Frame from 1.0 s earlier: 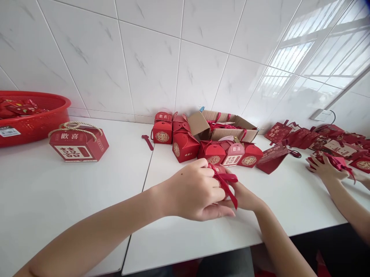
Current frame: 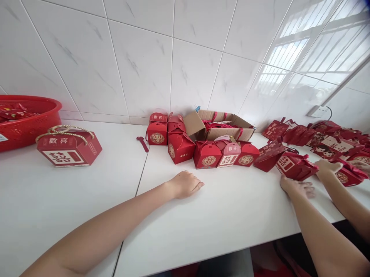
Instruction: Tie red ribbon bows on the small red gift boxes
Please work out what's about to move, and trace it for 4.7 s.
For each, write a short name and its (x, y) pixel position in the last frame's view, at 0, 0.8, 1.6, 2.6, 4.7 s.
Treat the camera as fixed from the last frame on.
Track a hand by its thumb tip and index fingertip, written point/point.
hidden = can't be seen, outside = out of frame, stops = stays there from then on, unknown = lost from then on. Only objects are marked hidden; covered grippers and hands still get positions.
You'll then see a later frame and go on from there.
red gift box with ribbon bow and red cord handles: (288, 176) (296, 167) stops
left hand: (203, 183)/(192, 191) (182, 155)/(164, 136) (176, 158)/(170, 135) (176, 170)/(159, 150) (181, 169)/(168, 152)

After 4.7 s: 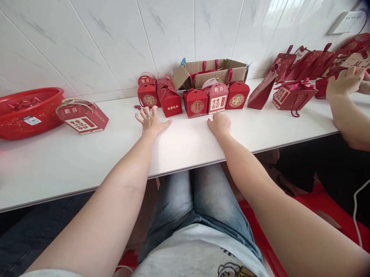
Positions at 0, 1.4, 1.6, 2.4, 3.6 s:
left hand: (171, 121)/(156, 109) (145, 73)/(153, 106) (128, 55)/(154, 106) (130, 56)/(143, 91) (144, 61)/(156, 84)
right hand: (209, 119)/(211, 120) (135, 68)/(140, 88) (130, 63)/(126, 82) (136, 67)/(141, 87) (140, 52)/(146, 80)

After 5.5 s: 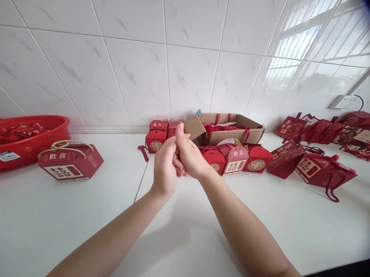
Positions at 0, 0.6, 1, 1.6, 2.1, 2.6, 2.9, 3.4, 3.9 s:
left hand: (173, 140)/(189, 143) (157, 129)/(166, 153) (190, 151)/(198, 127) (194, 152)/(189, 118) (186, 148)/(196, 151) (207, 158)/(193, 122) (217, 191)/(200, 133) (194, 182)/(198, 137) (182, 166)/(196, 156)
right hand: (170, 131)/(179, 170) (141, 160)/(151, 165) (179, 127)/(159, 119) (164, 150)/(151, 148) (162, 141)/(144, 131) (167, 133)/(158, 122) (179, 126)/(185, 144) (182, 124)/(178, 135) (190, 120)/(200, 146)

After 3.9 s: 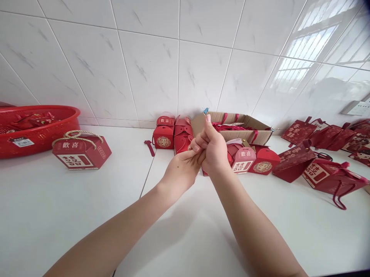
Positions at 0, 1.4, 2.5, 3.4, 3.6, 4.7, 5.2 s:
left hand: (191, 162)/(204, 153) (211, 173)/(234, 144) (197, 169)/(192, 129) (206, 167)/(180, 101) (198, 167)/(192, 115) (100, 131)/(59, 109) (106, 153)/(59, 140)
right hand: (204, 116)/(211, 143) (241, 106)/(193, 101) (241, 99)/(220, 123) (216, 156)/(232, 182) (209, 163)/(232, 183) (266, 144)/(281, 128) (262, 142)/(279, 130)

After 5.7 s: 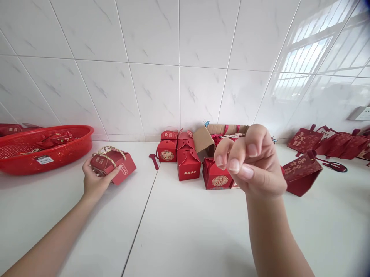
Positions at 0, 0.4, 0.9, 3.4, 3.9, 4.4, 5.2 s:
red gift box with gold rope handles: (114, 165) (162, 153) hidden (192, 175) (195, 186) (196, 187) (196, 194)
red satin ribbon: hidden hidden hidden hidden (242, 193) (222, 206) (220, 207)
left hand: (120, 171)/(96, 158) (160, 167)/(143, 134) unknown
right hand: (236, 169)/(253, 159) (240, 168)/(260, 160) (281, 133)/(296, 130) unknown

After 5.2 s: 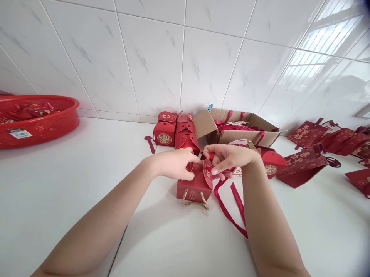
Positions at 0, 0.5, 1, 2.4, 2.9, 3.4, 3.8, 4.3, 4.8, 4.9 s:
left hand: (192, 176)/(204, 169) (202, 168)/(202, 171) (201, 164)/(202, 170) (188, 172)/(186, 154) (188, 167)/(182, 160) (187, 158)/(180, 165) (190, 158)/(182, 165) (184, 166)/(180, 172) (186, 166)/(181, 166) (187, 164)/(180, 166)
right hand: (212, 175)/(211, 160) (205, 172)/(197, 159) (204, 169)/(195, 159) (191, 163)/(196, 171) (188, 164)/(190, 175) (188, 165)/(189, 175) (195, 162)/(197, 173) (192, 161)/(194, 172) stops

